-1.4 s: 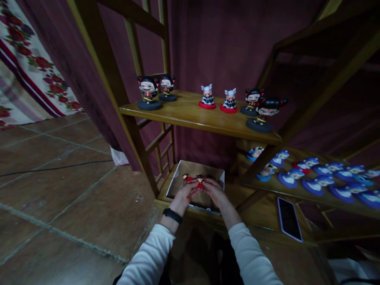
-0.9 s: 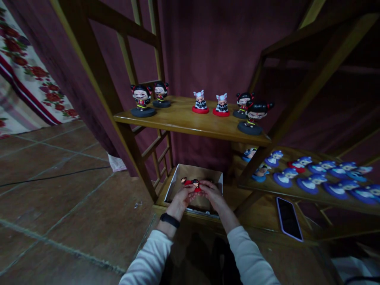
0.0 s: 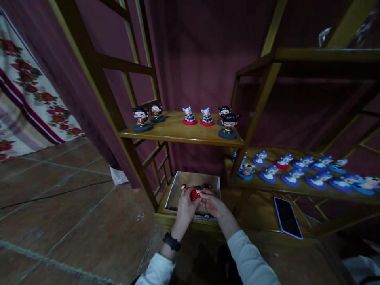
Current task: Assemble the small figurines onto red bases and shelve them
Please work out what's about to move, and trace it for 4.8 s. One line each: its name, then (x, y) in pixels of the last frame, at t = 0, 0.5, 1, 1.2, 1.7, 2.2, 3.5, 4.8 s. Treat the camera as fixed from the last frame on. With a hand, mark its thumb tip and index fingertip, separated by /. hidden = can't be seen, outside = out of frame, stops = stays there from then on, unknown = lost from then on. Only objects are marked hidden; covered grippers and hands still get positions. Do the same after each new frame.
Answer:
black-haired figurine on red base: (196, 192) (194, 210) (188, 234) (167, 188) (168, 112) (172, 115) (171, 115) (175, 114)
left hand: (200, 199)/(196, 189) (198, 218)/(195, 209) (194, 251)/(192, 235) (177, 209)/(168, 195) (178, 121)/(166, 112) (179, 121)/(170, 114) (177, 120)/(168, 113) (203, 208)/(207, 204)
right hand: (200, 194)/(201, 191) (199, 214)/(200, 211) (215, 262)/(207, 247) (224, 258)/(216, 245) (228, 249)/(219, 237) (235, 242)/(226, 231) (235, 241)/(227, 232) (208, 204)/(206, 201)

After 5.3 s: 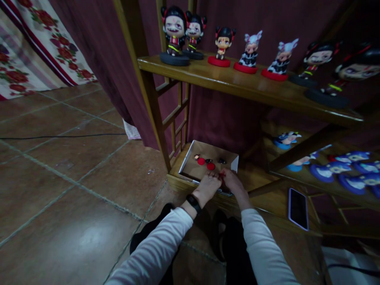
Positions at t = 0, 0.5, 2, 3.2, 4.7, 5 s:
small black-haired figurine: (208, 162) (208, 162) (217, 161) (216, 167) stops
round red base: (221, 176) (213, 168) hidden (210, 169) stops
left hand: (217, 183)/(219, 181) (213, 172)/(214, 169) unknown
right hand: (223, 176)/(219, 176) (216, 170)/(215, 167) (219, 160)/(219, 156) (216, 167)/(217, 160) (214, 170)/(213, 162) (215, 169)/(214, 161)

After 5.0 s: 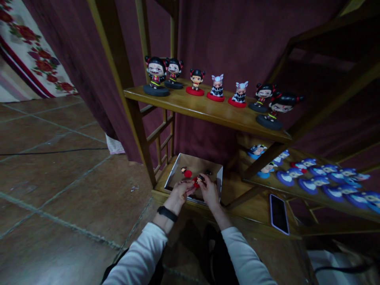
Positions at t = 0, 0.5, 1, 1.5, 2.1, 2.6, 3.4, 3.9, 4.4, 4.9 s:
left hand: (196, 182)/(193, 182) (197, 180)/(194, 178) (201, 183)/(196, 182) (202, 183)/(197, 181) (201, 184)/(200, 183) (202, 185)/(200, 183) (201, 184)/(200, 185) (201, 189)/(201, 179) stops

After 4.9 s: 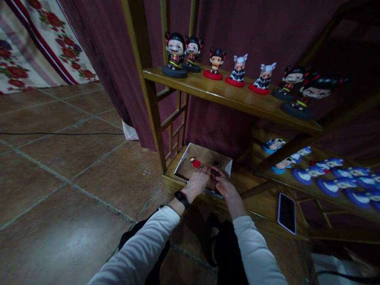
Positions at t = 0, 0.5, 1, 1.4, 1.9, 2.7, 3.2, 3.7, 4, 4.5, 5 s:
left hand: (209, 178)/(211, 171) (210, 177)/(209, 175) (210, 174)/(209, 174) (210, 174)/(207, 171) (209, 174)/(209, 167) (211, 172)/(210, 166) stops

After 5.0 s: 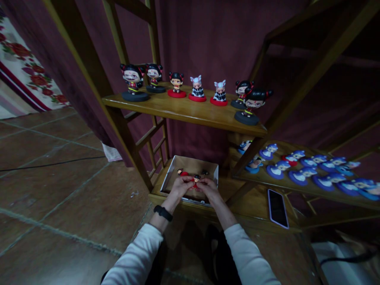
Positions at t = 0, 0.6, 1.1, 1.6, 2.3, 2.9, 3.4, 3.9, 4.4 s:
round red base: (195, 185) (195, 180) (195, 181) (195, 180) (195, 184) (195, 186) (195, 179) (198, 175) (198, 175)
right hand: (196, 183)/(198, 183) (199, 181)/(201, 182) (199, 182)/(201, 180) (200, 183)/(201, 179) (197, 183)/(200, 180) (196, 185)/(200, 181) (199, 182)/(201, 177) (202, 177)/(202, 173) (202, 177)/(202, 174)

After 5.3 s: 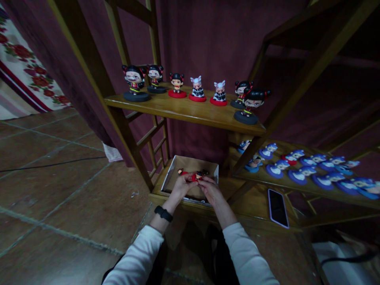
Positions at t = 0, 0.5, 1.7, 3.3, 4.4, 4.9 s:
small black-haired figurine: (198, 176) (200, 182) (207, 226) (202, 229) hidden hidden
round red base: (194, 178) (195, 185) (203, 234) (198, 235) hidden hidden
left hand: (200, 184)/(198, 176) (197, 190)/(198, 180) (202, 243)/(203, 225) (200, 240)/(200, 222) unknown
right hand: (199, 181)/(199, 176) (199, 188)/(201, 185) (206, 239)/(208, 224) (205, 241)/(204, 223) (217, 235)/(211, 222) (217, 233)/(211, 222)

